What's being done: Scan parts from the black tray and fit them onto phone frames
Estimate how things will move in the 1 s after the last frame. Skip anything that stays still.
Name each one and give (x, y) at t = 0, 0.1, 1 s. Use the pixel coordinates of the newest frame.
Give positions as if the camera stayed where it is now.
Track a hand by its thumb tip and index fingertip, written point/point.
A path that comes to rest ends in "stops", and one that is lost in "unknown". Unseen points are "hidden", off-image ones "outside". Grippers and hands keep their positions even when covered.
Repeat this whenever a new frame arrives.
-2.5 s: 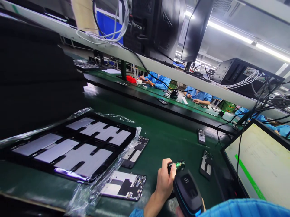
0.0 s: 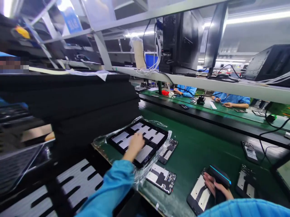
black handheld barcode scanner: (218, 180) (220, 182) (219, 187)
right hand: (214, 181)/(210, 176) (214, 182)/(211, 178) (214, 188)/(212, 182)

